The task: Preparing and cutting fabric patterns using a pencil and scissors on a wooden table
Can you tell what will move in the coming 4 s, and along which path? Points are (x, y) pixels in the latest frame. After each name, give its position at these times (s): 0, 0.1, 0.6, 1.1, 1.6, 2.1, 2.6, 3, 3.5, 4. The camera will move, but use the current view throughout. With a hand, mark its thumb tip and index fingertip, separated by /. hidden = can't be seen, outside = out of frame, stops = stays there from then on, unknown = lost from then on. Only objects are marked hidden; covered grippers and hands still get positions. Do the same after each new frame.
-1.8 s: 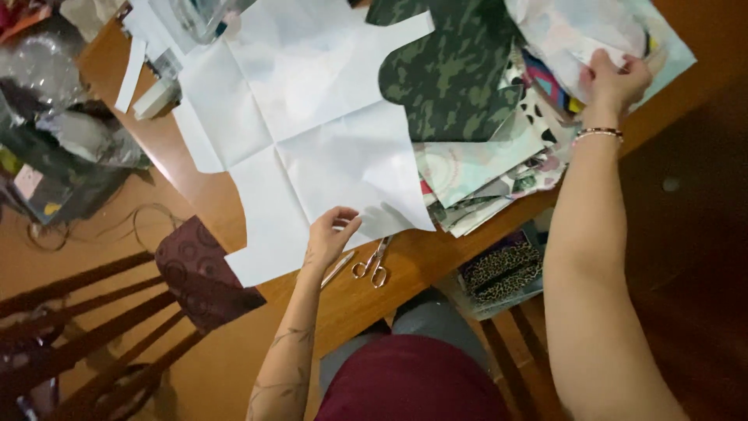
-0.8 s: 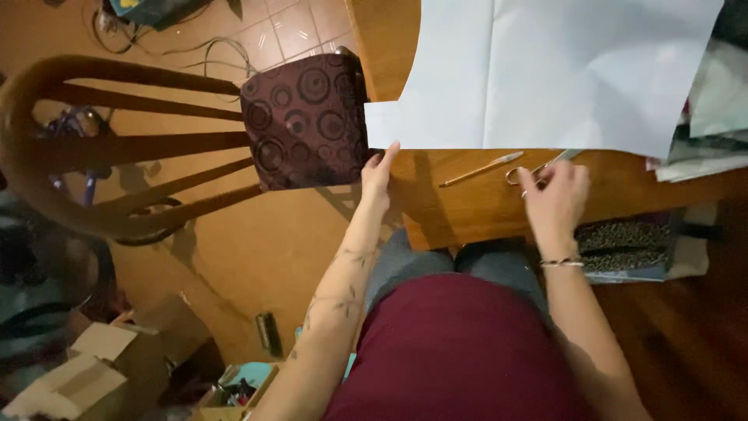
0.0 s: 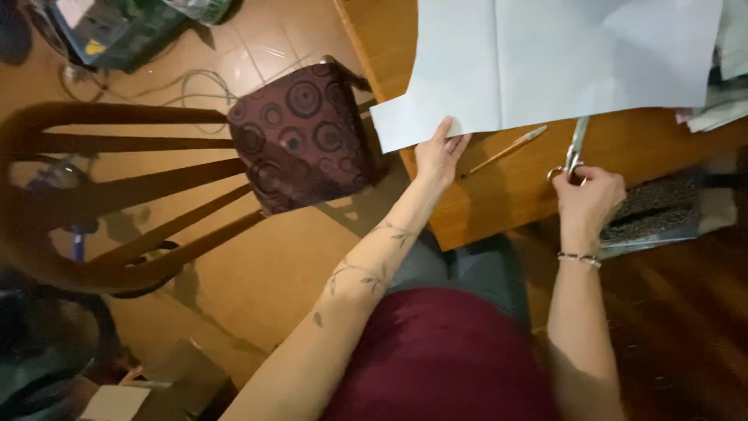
large creased white fabric sheet: (549, 58) (548, 55) (529, 26) (514, 21) (507, 27) (507, 26) (505, 21) (503, 23) (503, 21) (503, 13)
silver metal scissors: (574, 158) (575, 159) (479, 192) (468, 167) (465, 164) (464, 162) (462, 143) (462, 143) (464, 142) (472, 119)
left hand: (448, 118)/(441, 116) (447, 118)/(440, 115) (448, 99)/(444, 112) (446, 104)/(446, 114) (443, 106)/(444, 117) (443, 103)/(443, 114) (440, 108)/(440, 116) (440, 109)/(440, 116) (435, 108)/(435, 113) (442, 110)/(440, 112)
right hand: (561, 172)/(575, 168) (560, 180)/(576, 176) (464, 213)/(471, 227) (453, 186)/(464, 198) (445, 183)/(463, 198) (442, 178)/(463, 198) (441, 157)/(457, 177) (440, 159)/(459, 181) (448, 164)/(466, 180) (456, 140)/(465, 153)

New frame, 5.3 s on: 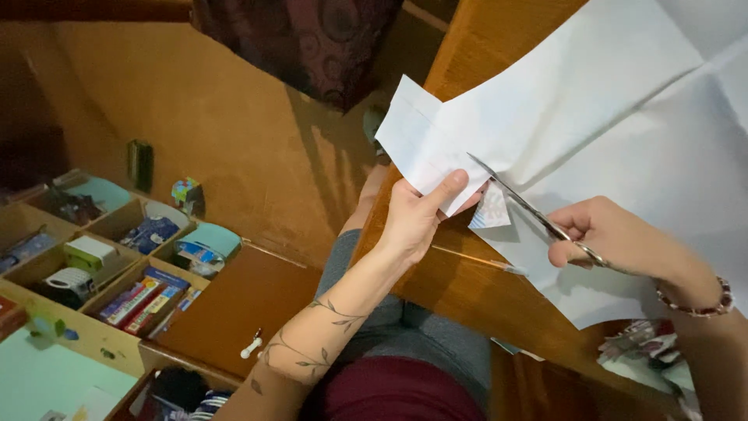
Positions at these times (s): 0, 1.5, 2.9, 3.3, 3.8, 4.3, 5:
large creased white fabric sheet: (631, 146) (622, 126) (612, 126) (611, 126) (607, 134) (600, 137) (595, 134)
silver metal scissors: (535, 213) (504, 195) (467, 185) (466, 188) (441, 172) (436, 172) (429, 175)
left hand: (463, 175)/(464, 159) (453, 185)/(458, 172) (393, 155)/(403, 143) (373, 144)/(389, 137) (376, 137)/(385, 141) (365, 138)/(376, 141) (363, 147)/(370, 151)
right hand: (566, 260)/(581, 254) (505, 246)/(543, 237) (466, 235)/(504, 224) (462, 238)/(512, 222) (433, 235)/(471, 215) (429, 226)/(475, 218) (421, 243)/(447, 214)

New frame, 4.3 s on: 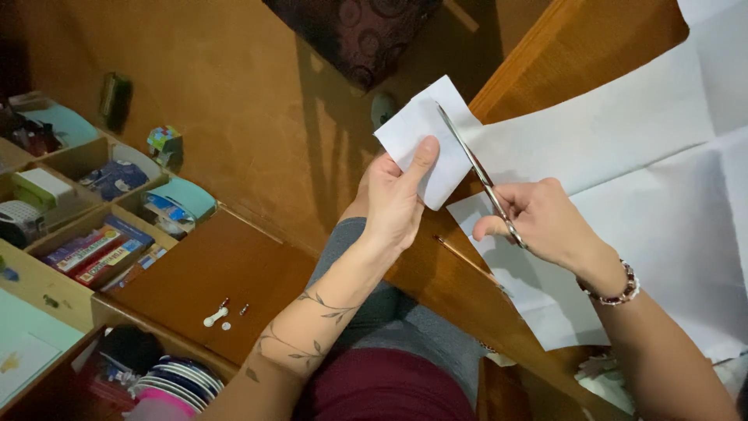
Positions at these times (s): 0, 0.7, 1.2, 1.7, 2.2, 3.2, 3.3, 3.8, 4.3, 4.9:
large creased white fabric sheet: (643, 175) (638, 172) (639, 171) (639, 171) (644, 176) (661, 171) (661, 171) (661, 171) (639, 191) (633, 191)
silver metal scissors: (483, 179) (475, 180) (479, 203) (479, 198) (467, 184) (463, 176) (465, 175) (567, 223) (421, 204) (433, 157)
small white rectangular fabric piece: hidden hidden hidden hidden hidden (402, 150) (399, 153) (396, 164) (404, 105) (391, 103)
tiny white fabric scrap: hidden hidden hidden hidden hidden hidden hidden hidden (452, 78) (447, 93)
left hand: (434, 132)/(439, 137) (428, 141)/(429, 145) (446, 154)/(442, 159) (443, 152)/(439, 158) (431, 150)/(429, 153) (420, 155)/(419, 154) (417, 157)/(417, 154) (413, 156)/(413, 156) (470, 87)/(443, 93) (443, 101)/(421, 97)
right hand: (467, 232)/(511, 232) (456, 247)/(484, 223) (459, 269)/(481, 242) (454, 254)/(486, 249) (444, 245)/(481, 236) (438, 222)/(481, 222) (441, 223)/(484, 225) (504, 260)/(498, 262) (392, 221)/(381, 233) (403, 150)/(386, 191)

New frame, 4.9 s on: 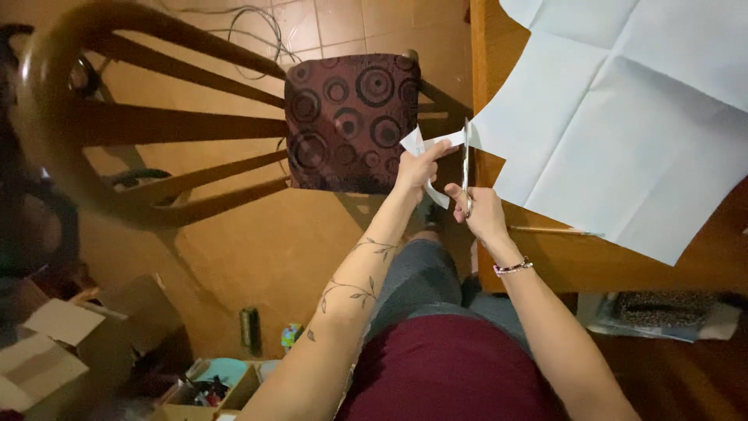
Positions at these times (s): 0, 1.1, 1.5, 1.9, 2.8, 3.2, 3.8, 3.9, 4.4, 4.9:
large creased white fabric sheet: (614, 105) (606, 65) stops
silver metal scissors: (465, 173) (736, 164) outside outside (629, 406) (725, 420) outside outside outside outside
small white rectangular fabric piece: (423, 166) (664, 76) outside (678, 238) outside outside outside outside outside outside
left hand: (447, 144)/(436, 153) outside outside (638, 252)/(671, 203) (746, 420)/outside outside outside outside outside outside
right hand: (446, 180)/(456, 213) (714, 178)/(712, 201) outside (712, 219)/outside outside/(589, 408) outside outside outside outside outside

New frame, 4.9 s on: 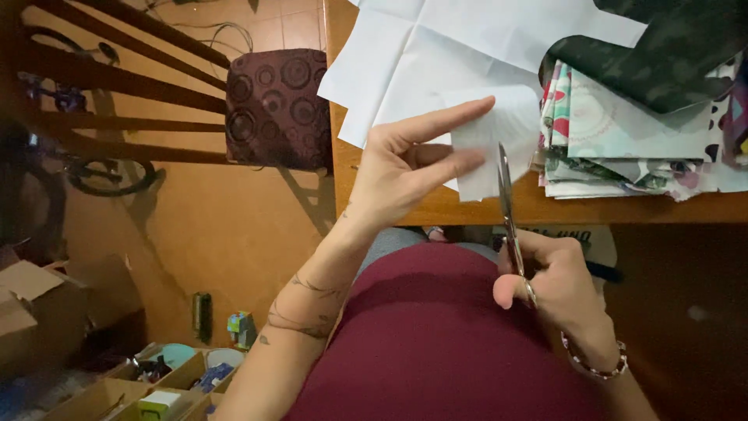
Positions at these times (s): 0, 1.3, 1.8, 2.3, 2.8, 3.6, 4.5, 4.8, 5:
silver metal scissors: (510, 228) (496, 218) (501, 225) (492, 228) (489, 239) (485, 218) (468, 184) (449, 171) (429, 153)
small white rectangular fabric piece: (491, 140) (476, 132) (485, 146) (475, 153) (466, 142) (466, 151) (459, 149) (440, 139) (422, 128)
left hand: (484, 162)/(483, 102) (467, 150)/(468, 106) (485, 190)/(482, 119) (477, 196)/(469, 121) (465, 166)/(463, 120) (470, 180)/(469, 133) (463, 164)/(464, 129) (444, 151)/(443, 119) (426, 137)/(424, 107)
right hand: (481, 296)/(508, 281) (474, 277)/(508, 278) (489, 292)/(494, 266) (460, 281)/(503, 278) (473, 297)/(501, 285) (458, 274)/(502, 275) (467, 247)/(482, 243) (446, 230)/(479, 241) (430, 215)/(462, 230)

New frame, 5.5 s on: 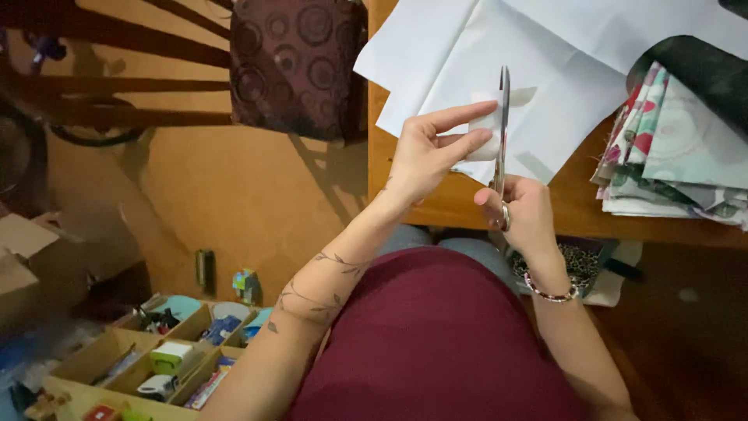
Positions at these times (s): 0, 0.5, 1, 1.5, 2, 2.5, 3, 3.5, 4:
silver metal scissors: (500, 154) (494, 137) (557, 121) (557, 109) stops
small white rectangular fabric piece: (485, 126) (474, 101) (483, 101) (460, 110) (448, 92) (516, 120) (575, 153) (647, 184) outside
small white fabric strip: hidden (516, 124) (516, 124) (516, 124) (501, 109) (585, 147) (721, 204) outside outside
left hand: (490, 133)/(489, 101) (479, 104)/(479, 75) (470, 119)/(474, 114) (465, 117)/(464, 104) (452, 88)/(452, 79) (529, 112)/(540, 103) (594, 148)/(598, 157) (638, 191)/(665, 152) (658, 197)/(661, 177)
right hand: (466, 188)/(489, 214) (464, 160)/(479, 192) (547, 148)/(555, 152) (515, 148)/(522, 139) (472, 139)/(483, 136) (525, 122)/(530, 107) (597, 133)/(618, 117) (666, 180)/(672, 175) outside

